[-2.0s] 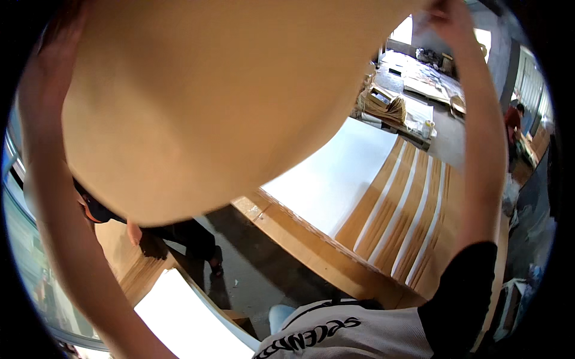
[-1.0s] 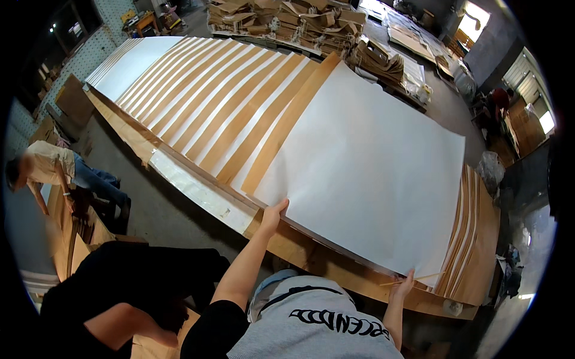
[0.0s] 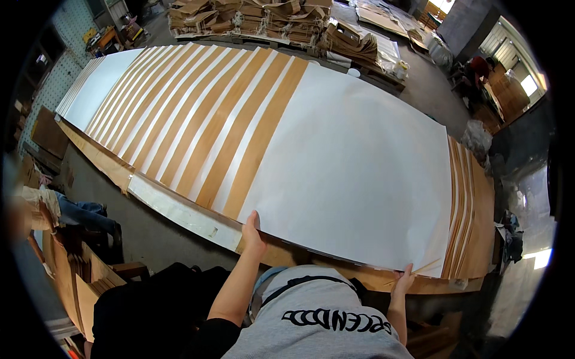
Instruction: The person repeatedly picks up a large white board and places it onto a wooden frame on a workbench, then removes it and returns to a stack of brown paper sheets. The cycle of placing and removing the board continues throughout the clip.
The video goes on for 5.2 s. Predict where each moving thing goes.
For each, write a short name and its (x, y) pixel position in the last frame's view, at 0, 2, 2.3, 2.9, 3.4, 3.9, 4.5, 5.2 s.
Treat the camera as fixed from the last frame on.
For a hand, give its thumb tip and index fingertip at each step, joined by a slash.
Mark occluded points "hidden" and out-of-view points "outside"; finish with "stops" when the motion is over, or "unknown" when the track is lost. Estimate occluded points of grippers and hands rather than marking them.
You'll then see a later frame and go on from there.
thin wooden stick: (416, 270) hidden (415, 270) (406, 281) (404, 264) (388, 298) (408, 325) (426, 354)
bundle of white and brown sheets: (350, 166) (341, 175) (357, 185) (392, 193) (406, 205) (387, 187) (474, 245) hidden
left hand: (254, 212)/(256, 211) (255, 211)/(247, 214) (302, 245)/(309, 239) (297, 245)/(305, 238) (289, 242)/(297, 236) (279, 224)/(282, 217) (433, 301)/(433, 303) (466, 306)/(465, 308)
right hand: (413, 265)/(410, 263) (407, 268)/(402, 266) (404, 267)/(400, 266) (403, 273)/(393, 274) (397, 268)/(389, 273) (391, 303)/(388, 301) (404, 333)/(399, 333) outside/(420, 358)

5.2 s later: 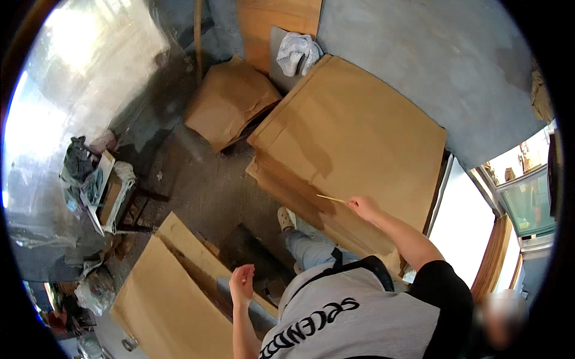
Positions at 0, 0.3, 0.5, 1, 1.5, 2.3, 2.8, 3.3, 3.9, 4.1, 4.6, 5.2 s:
thin wooden stick: (336, 199) (314, 135) (312, 106) (321, 109) (333, 116) (312, 109) (324, 117) (322, 112) (350, 194) (328, 220) (376, 248) (407, 288)
batch of brown paper sheets: (359, 144) (359, 144) (359, 144) (359, 144) (358, 135) (353, 132) (359, 137) (358, 138) (353, 149) (352, 157) (362, 166) (363, 169)
left hand: (251, 272)/(252, 267) (240, 264)/(242, 262) (215, 235)/(217, 233) (205, 162)/(208, 163) (239, 130)/(242, 133) (279, 118)/(281, 121) (290, 115)/(291, 118) (278, 129)/(279, 137) (310, 174)/(312, 183) (308, 175)/(306, 184) (292, 173)/(290, 180) (279, 165)/(279, 172)
right hand: (351, 203)/(350, 202) (326, 141)/(328, 145) (322, 113)/(323, 116) (327, 113)/(329, 118) (335, 117)/(335, 121) (324, 123)/(320, 122) (328, 129)/(327, 131) (331, 124)/(327, 123) (349, 209)/(346, 211) (326, 235)/(326, 236) (365, 241)/(360, 244) (399, 284)/(392, 286)

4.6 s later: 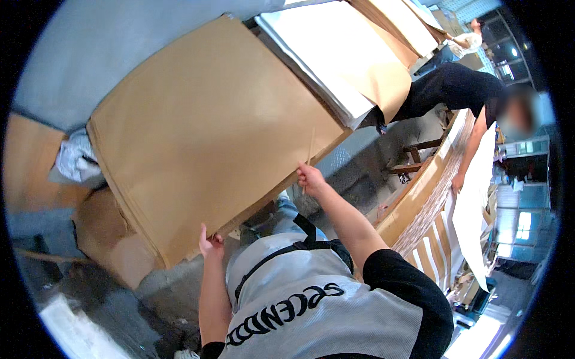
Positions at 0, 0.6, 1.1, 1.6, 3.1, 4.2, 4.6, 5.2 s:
thin wooden stick: (310, 154) (364, 129) (360, 106) (316, 46) hidden (372, 110) (248, 19) outside
batch of brown paper sheets: (216, 139) (225, 126) (220, 126) (215, 124) (126, 169) (160, 186) stops
large white paper sheet: (319, 49) (319, 49) (313, 64) (305, 50) (237, 130) (255, 110) (272, 63) (202, 119)
left hand: (202, 225)/(209, 226) (192, 235)/(199, 237) (188, 241)/(194, 242) (199, 236)/(205, 238) (208, 225)/(212, 223) (230, 190)/(240, 195) (252, 176)/(273, 186) (249, 202)/(256, 204)
right hand: (299, 164)/(299, 170) (357, 136)/(354, 142) (356, 112)/(357, 115) (307, 61)/(303, 64) (217, 210)/(219, 215) (354, 117)/(350, 117) (214, 72)/(210, 66) (166, 54)/(162, 56)

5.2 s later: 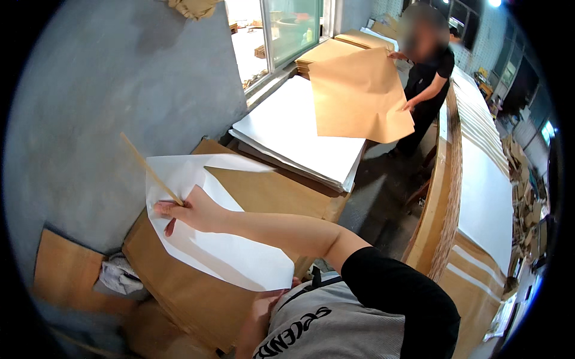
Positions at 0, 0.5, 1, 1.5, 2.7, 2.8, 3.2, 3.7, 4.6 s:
thin wooden stick: (155, 173) (283, 191) (308, 194) (318, 195) (320, 207) (320, 209) (317, 214) (312, 213) (365, 146)
batch of brown paper sheets: (198, 287) (198, 287) (198, 287) (181, 325) (179, 307) (176, 302) (169, 287) (176, 269) (324, 189)
large white paper sheet: (216, 229) (236, 198) (220, 227) (224, 247) (231, 239) (236, 241) (236, 235) (237, 226) (307, 151)
left hand: (274, 284)/(282, 284) (153, 284)/(152, 281) (216, 318)/(212, 318) (239, 332)/(239, 340) (239, 332)/(242, 332) (238, 332)/(241, 333) (235, 334)/(240, 336) (235, 321)/(243, 319) (170, 129)/(175, 127)
right hand: (162, 209)/(161, 207) (267, 214)/(252, 200) (312, 216)/(313, 216) (315, 208)/(320, 211) (317, 222)/(320, 225) (317, 223)/(320, 226) (313, 228)/(316, 234) (312, 225)/(315, 233) (356, 169)/(354, 178)

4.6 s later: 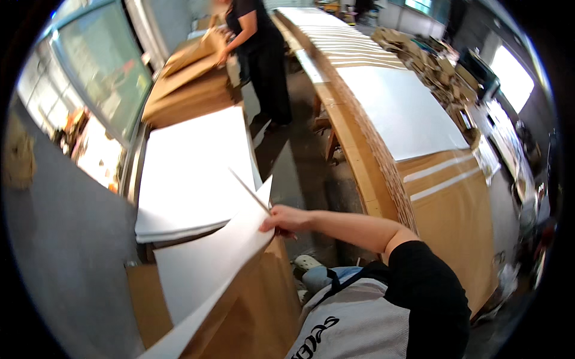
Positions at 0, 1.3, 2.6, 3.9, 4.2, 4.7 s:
thin wooden stick: (252, 195) hidden (395, 188) (391, 180) (393, 177) (396, 182)
batch of brown paper sheets: (252, 310) (435, 35) (373, 103) (374, 103) (370, 103) (363, 91)
large white paper sheet: (207, 265) hidden (404, 121) (390, 116) stops
left hand: (114, 351)/(111, 334) outside (350, 103)/(351, 106) (337, 84)/(336, 87) (336, 84)/(334, 87) (347, 90)/(349, 87)
right hand: (263, 226)/(267, 232) (526, 92)/(525, 94) (392, 180)/(390, 187) (396, 175)/(393, 179) (394, 172)/(391, 177) (391, 172)/(389, 183)

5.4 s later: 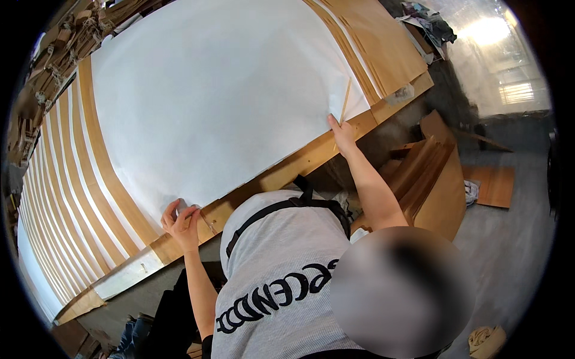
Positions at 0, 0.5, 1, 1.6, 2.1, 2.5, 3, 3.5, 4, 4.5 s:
thin wooden stick: (343, 109) (350, 113) (351, 120) (351, 166) (404, 164) (430, 174) (453, 183) (450, 195) stops
batch of brown paper sheets: (101, 157) (98, 159) (106, 146) hidden hidden hidden hidden hidden hidden hidden
large white paper sheet: (220, 103) (221, 97) (232, 77) (286, 61) hidden hidden hidden hidden hidden hidden
left hand: (197, 212)/(193, 210) (195, 211)/(191, 209) (192, 216)/(191, 214) (278, 159)/(284, 152) (378, 131)/(379, 133) (424, 112)/(425, 113) (423, 104)/(422, 105) (424, 93)/(423, 94) (437, 110)/(435, 110) (429, 107)/(427, 107)
right hand: (330, 117)/(330, 128) (337, 115)/(330, 121) (342, 123)/(338, 131) (361, 175)/(357, 176) (405, 176)/(400, 177) (429, 182)/(425, 183) (452, 188)/(450, 189) (450, 196)/(448, 197) stops

